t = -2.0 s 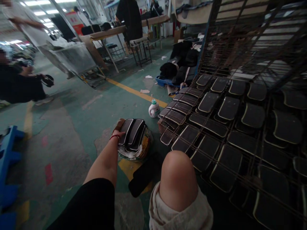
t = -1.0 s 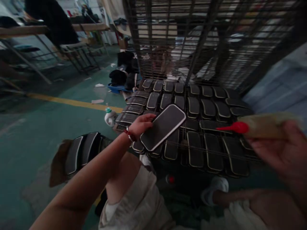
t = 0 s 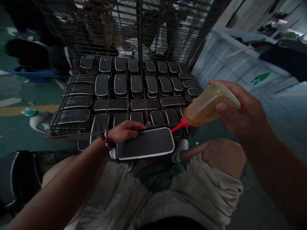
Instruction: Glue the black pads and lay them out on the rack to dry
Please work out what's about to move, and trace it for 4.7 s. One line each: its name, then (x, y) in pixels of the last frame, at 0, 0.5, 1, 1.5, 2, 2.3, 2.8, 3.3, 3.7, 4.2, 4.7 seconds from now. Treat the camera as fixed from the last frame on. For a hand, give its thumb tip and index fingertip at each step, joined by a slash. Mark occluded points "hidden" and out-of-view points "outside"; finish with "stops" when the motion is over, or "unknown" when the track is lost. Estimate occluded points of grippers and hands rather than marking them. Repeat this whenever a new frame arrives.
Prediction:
black pad with white edge: (145, 144) (145, 146) (146, 147) (145, 145) (146, 140) (148, 136) (148, 132) (147, 131) (144, 129) (139, 122) (136, 116)
glue squeeze bottle with red nozzle: (208, 103) (205, 109) (204, 110) (204, 112) (209, 116) (214, 113) (210, 108) (198, 118) (186, 129) (177, 137) (186, 125)
left hand: (139, 138)/(148, 133) (139, 139)/(149, 135) (139, 139)/(148, 134) (137, 137)/(147, 133) (136, 134)/(145, 129) (137, 131)/(144, 123) (140, 129)/(142, 120) (138, 127)/(140, 118) (136, 125)/(138, 117) (131, 120)/(132, 113) unknown

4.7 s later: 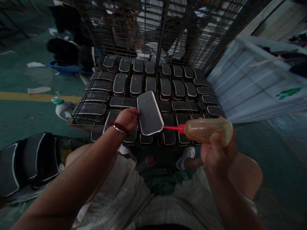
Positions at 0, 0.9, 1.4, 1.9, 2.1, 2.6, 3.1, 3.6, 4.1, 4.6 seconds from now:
black pad with white edge: (151, 116) (147, 107) (148, 109) (147, 108) (146, 107) (141, 89) (156, 91) (173, 119) (172, 130) (178, 146)
glue squeeze bottle with red nozzle: (204, 131) (182, 131) (203, 118) (195, 126) (178, 129) (163, 129) (158, 110) (198, 132) (221, 138) (263, 109)
right hand: (215, 134)/(226, 120) (189, 138)/(206, 121) (209, 123)/(228, 106) (202, 130)/(219, 115) (191, 127)/(194, 118) (177, 124)/(170, 119) (173, 107)/(167, 102) (206, 117)/(194, 115) (236, 121)/(214, 115) (293, 105)/(267, 82)

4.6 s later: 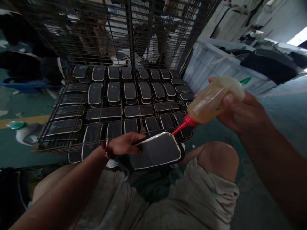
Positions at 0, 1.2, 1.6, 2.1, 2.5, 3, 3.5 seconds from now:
black pad with white edge: (155, 151) (149, 142) (146, 140) (144, 138) (141, 137) (137, 134) (135, 128)
glue squeeze bottle with red nozzle: (212, 103) (217, 106) (210, 110) (196, 122) (184, 133) (177, 147) (168, 142)
left hand: (140, 156)/(150, 146) (137, 146)/(144, 133) (138, 142)/(145, 131) (136, 139)/(144, 128) (134, 137)/(143, 125) (131, 133)/(138, 124) (131, 129)/(135, 121)
right hand: (226, 99)/(211, 80) (229, 104)/(231, 88) (221, 108)/(223, 101) (205, 122)/(210, 109) (192, 135)/(197, 117) (184, 153)/(190, 129) (179, 134)/(176, 129)

